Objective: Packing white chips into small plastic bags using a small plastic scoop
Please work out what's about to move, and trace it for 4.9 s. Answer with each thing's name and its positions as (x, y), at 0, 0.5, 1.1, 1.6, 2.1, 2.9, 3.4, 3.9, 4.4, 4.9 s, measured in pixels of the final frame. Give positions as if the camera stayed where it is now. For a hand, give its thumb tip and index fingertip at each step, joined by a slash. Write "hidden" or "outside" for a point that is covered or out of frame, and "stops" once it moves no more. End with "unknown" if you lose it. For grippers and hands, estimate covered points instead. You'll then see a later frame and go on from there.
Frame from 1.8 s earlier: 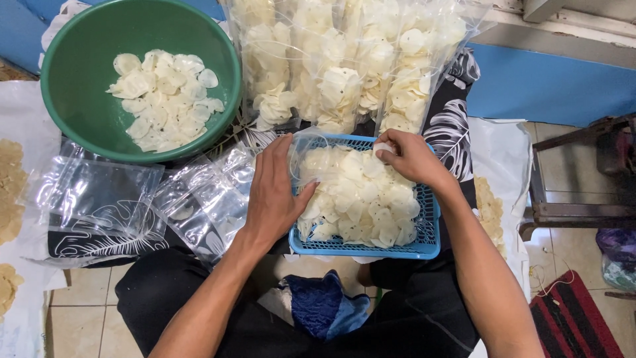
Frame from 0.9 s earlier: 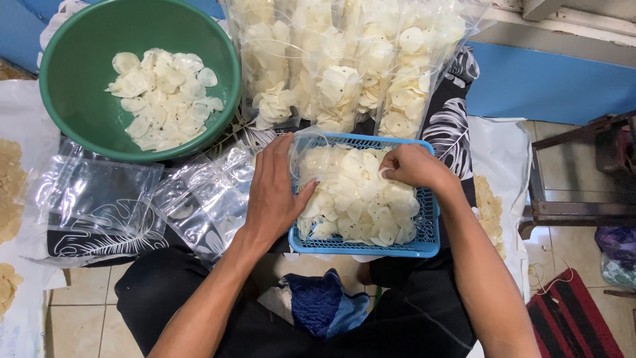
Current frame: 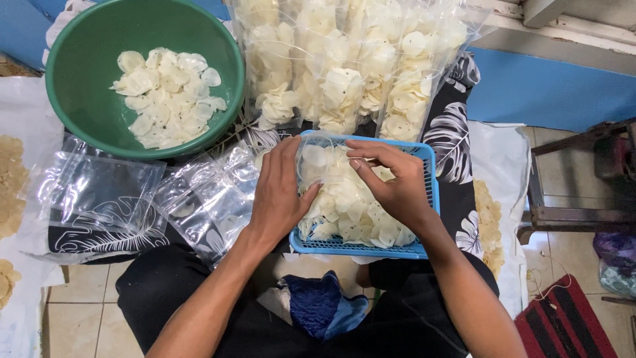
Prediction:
small clear plastic bag: (312, 160) (308, 155) (279, 147) (290, 151) (301, 155) (313, 161) (306, 159) (293, 153) (299, 155) (302, 155)
pinch of white chips: hidden hidden hidden (360, 167) (362, 158) (335, 155) hidden hidden hidden hidden
left hand: (319, 182)/(301, 135) (314, 182)/(293, 131) (299, 165)/(236, 124) (306, 173)/(270, 126) (307, 182)/(283, 133) (310, 186)/(296, 135) (304, 180)/(289, 133) (307, 176)/(272, 130) (308, 179)/(282, 130) (309, 180)/(285, 133)
right hand: (354, 160)/(349, 152) (365, 150)/(357, 126) (374, 146)/(367, 134) (364, 174)/(365, 167) (367, 162)/(370, 155) (343, 155)/(343, 139) (376, 138)/(370, 126) (359, 173)/(357, 152) (365, 164)/(366, 162) (356, 169)/(353, 162)

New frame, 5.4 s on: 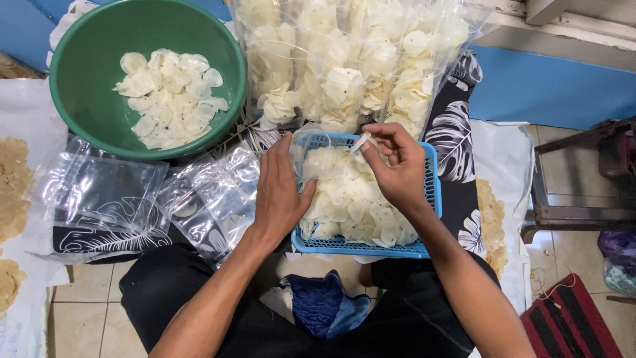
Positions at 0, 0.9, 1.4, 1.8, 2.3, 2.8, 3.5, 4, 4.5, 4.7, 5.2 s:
small clear plastic bag: (307, 154) (311, 154) (291, 148) (300, 150) (302, 151) (304, 153) (305, 153) (306, 153) (312, 153) (311, 153) (292, 148)
pinch of white chips: (362, 143) (326, 156) hidden hidden hidden hidden hidden hidden hidden hidden hidden
pinch of white chips: hidden hidden hidden hidden (380, 167) (377, 162) (372, 163) (366, 145) (351, 152) (321, 145) (293, 150)
left hand: (313, 180)/(291, 133) (311, 181)/(293, 133) (305, 172)/(266, 127) (311, 177)/(280, 129) (311, 177)/(282, 129) (311, 180)/(284, 129) (312, 179)/(286, 130) (311, 180)/(287, 131) (312, 181)/(291, 131) (312, 181)/(294, 131) (307, 172)/(261, 127)
right hand: (363, 144)/(365, 128) (339, 144)/(337, 133) (394, 152)/(396, 143) (386, 175)/(389, 161) (378, 172)/(374, 162) (366, 178)/(363, 157) (370, 166)/(366, 155) (371, 142)/(371, 134) (342, 138)/(339, 128) (339, 128)/(336, 116) (388, 144)/(388, 136)

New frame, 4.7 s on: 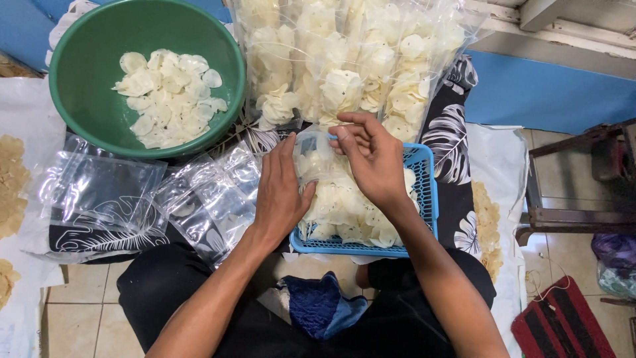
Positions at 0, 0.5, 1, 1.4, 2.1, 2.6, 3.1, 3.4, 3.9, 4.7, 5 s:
small clear plastic bag: (312, 155) (294, 149) (302, 154) (304, 154) (306, 156) (307, 156) (309, 157) (309, 157) (310, 157) (296, 157) (288, 148)
pinch of white chips: (323, 147) (295, 151) (299, 157) (300, 157) hidden hidden hidden hidden hidden hidden hidden
pinch of white chips: hidden hidden hidden (373, 163) (363, 172) (366, 174) (361, 176) (360, 175) (359, 144) (295, 156) (287, 151)
left hand: (313, 183)/(296, 133) (308, 174)/(263, 128) (313, 179)/(279, 130) (311, 180)/(282, 130) (312, 180)/(287, 131) (312, 181)/(287, 133) (313, 182)/(288, 134) (313, 181)/(289, 134) (314, 183)/(292, 134) (308, 176)/(282, 129) (304, 168)/(259, 127)
right hand: (341, 130)/(338, 118) (388, 147)/(388, 139) (365, 181)/(364, 168) (379, 159)/(372, 154) (358, 175)/(359, 177) (363, 180)/(364, 175) (357, 188)/(358, 176) (358, 193)/(357, 177) (360, 147)/(367, 143) (383, 132)/(374, 127) (382, 172)/(381, 155)

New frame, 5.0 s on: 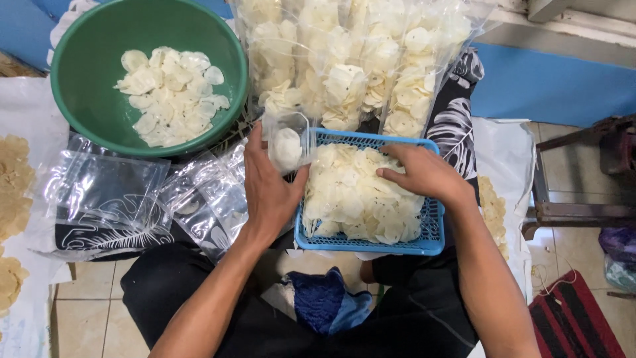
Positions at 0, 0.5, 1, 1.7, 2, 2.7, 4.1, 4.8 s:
small clear plastic bag: (288, 144) (292, 147) (308, 150) (300, 153) (299, 157) (309, 162) stops
pinch of white chips: hidden hidden (390, 163) hidden hidden (355, 160) (366, 168) (369, 135)
left hand: (305, 164)/(258, 124) (310, 170)/(260, 119) (314, 172)/(297, 122) (308, 187)/(294, 129) (302, 191)/(292, 135) (306, 197)/(299, 141) stops
right hand: (384, 167)/(383, 150) (385, 182)/(391, 166) (401, 156)/(395, 157) (335, 153)/(341, 156) (340, 162)/(340, 153) (360, 167)/(356, 159) (364, 174)/(362, 168) (365, 136)/(367, 130)

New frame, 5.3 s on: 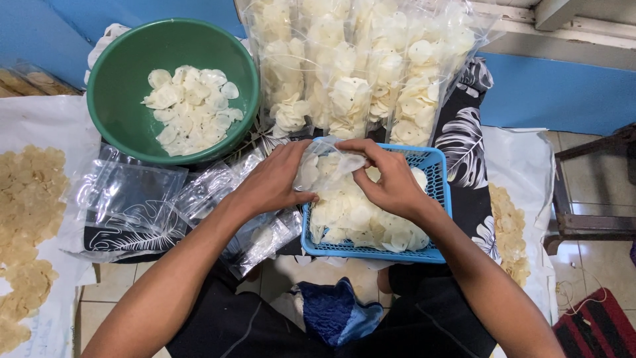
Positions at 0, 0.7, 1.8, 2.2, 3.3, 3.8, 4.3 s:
small clear plastic bag: (320, 166) (298, 145) (313, 164) (315, 165) (298, 157) stops
pinch of white chips: (333, 159) (298, 147) hidden hidden hidden hidden hidden
pinch of white chips: hidden hidden (365, 138) (336, 155) (297, 161) hidden hidden
left hand: (313, 199)/(310, 144) (307, 171)/(288, 127) (306, 195)/(302, 147) (310, 194)/(303, 147) (301, 185)/(289, 145) (306, 183)/(291, 138) (304, 185)/(294, 138)
right hand: (358, 163)/(341, 142) (360, 181)/(359, 170) (368, 144)/(367, 137) (345, 165)/(341, 163) (372, 144)/(368, 137) (363, 196)/(357, 172) (379, 174)/(367, 165)

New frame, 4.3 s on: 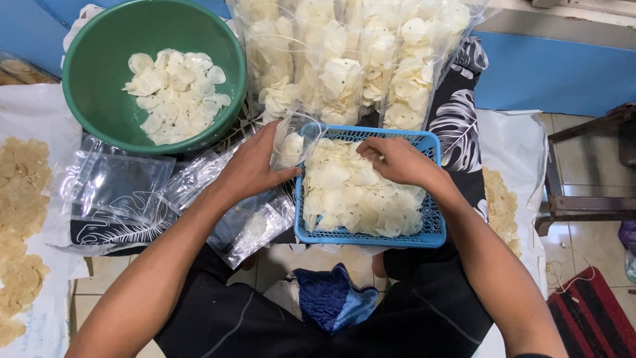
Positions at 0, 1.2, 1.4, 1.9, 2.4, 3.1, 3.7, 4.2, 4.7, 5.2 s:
small clear plastic bag: (293, 144) (295, 146) (296, 145) (299, 146) (303, 149) (298, 145) (299, 146) (302, 148) (305, 145) (311, 143)
pinch of white chips: hidden (347, 176) (347, 172) (347, 129) (323, 147) (297, 147) hidden hidden hidden hidden
pinch of white chips: hidden hidden hidden hidden hidden hidden hidden hidden (355, 131) (339, 137)
right hand: (375, 160)/(362, 151) (348, 176)/(348, 174) (352, 171)/(351, 171) (363, 137)/(355, 134) (341, 146)/(327, 140) (371, 159)/(368, 146) (388, 147)/(382, 142) (371, 149)/(372, 147) (366, 137)/(370, 137) (341, 151)/(341, 146)

